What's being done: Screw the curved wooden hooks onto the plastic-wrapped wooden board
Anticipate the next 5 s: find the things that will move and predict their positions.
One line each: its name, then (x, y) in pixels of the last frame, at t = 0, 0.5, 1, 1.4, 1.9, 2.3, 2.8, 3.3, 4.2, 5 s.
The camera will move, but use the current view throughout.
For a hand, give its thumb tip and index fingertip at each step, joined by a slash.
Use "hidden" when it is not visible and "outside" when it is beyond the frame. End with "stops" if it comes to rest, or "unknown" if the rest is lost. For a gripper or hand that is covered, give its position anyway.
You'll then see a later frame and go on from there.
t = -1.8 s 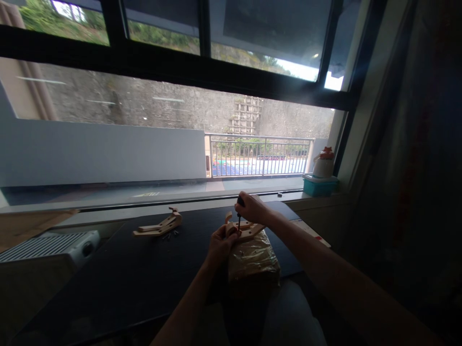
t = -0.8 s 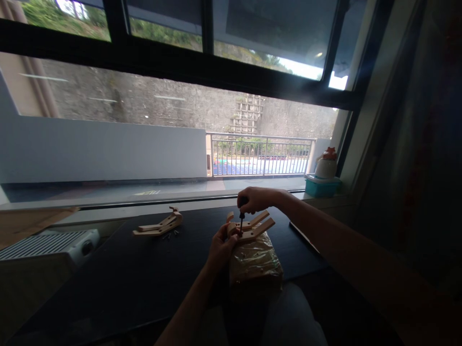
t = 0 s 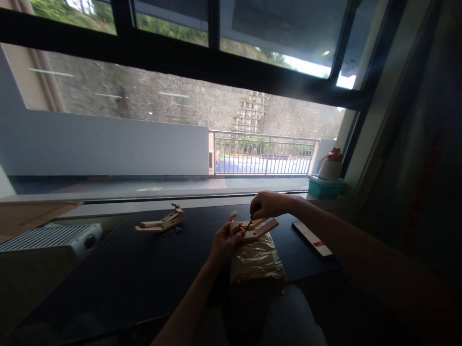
black-handled screwdriver: (252, 218) (263, 233) (267, 222) (252, 218) (247, 216) (246, 217) (246, 219) (245, 215) stops
right hand: (255, 219)/(252, 219) (267, 235)/(261, 234) (266, 222)/(266, 220) (249, 218)/(253, 219) (245, 211)/(248, 212) (244, 213)/(247, 213) (245, 215)/(245, 216) (240, 211)/(244, 209) (246, 209)/(243, 207) (240, 203)/(244, 205)

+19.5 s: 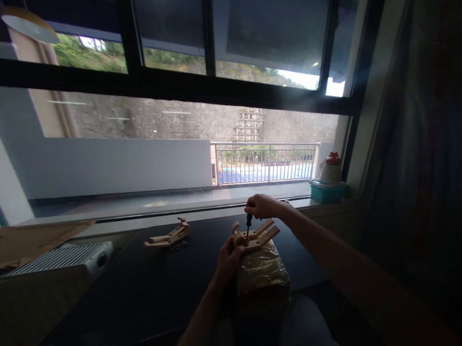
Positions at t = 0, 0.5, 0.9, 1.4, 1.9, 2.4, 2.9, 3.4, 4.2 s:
black-handled screwdriver: (248, 222) (247, 222) (247, 223) (247, 223) (246, 222) (247, 222) (245, 221) (242, 220) (239, 219)
right hand: (245, 211)/(248, 214) (243, 212)/(245, 215) (244, 214)/(243, 214) (242, 214)/(244, 214) (243, 212)/(247, 216) (242, 212)/(243, 215) (240, 210)/(242, 214) (236, 210)/(238, 214) (234, 211)/(237, 215)

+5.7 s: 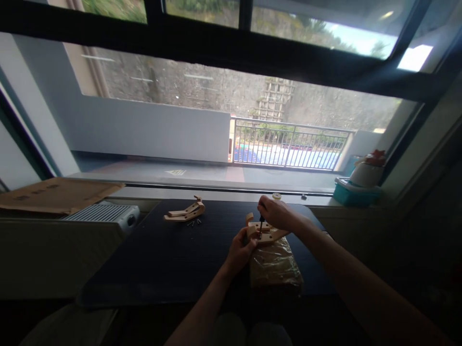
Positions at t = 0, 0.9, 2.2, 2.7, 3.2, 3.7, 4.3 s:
black-handled screwdriver: (261, 219) (263, 219) (262, 243) (261, 242) (258, 239) (263, 238) (262, 236)
left hand: (259, 240)/(259, 233) (262, 244)/(261, 233) (260, 264)/(257, 249) (260, 265)/(256, 251) (258, 261)/(255, 244) (258, 258)/(255, 250) (258, 259)/(256, 252)
right hand: (258, 207)/(260, 209) (261, 206)/(262, 208) (261, 233)/(260, 232) (258, 229)/(258, 230) (255, 230)/(255, 229) (260, 232)/(261, 230) (258, 227)/(261, 226)

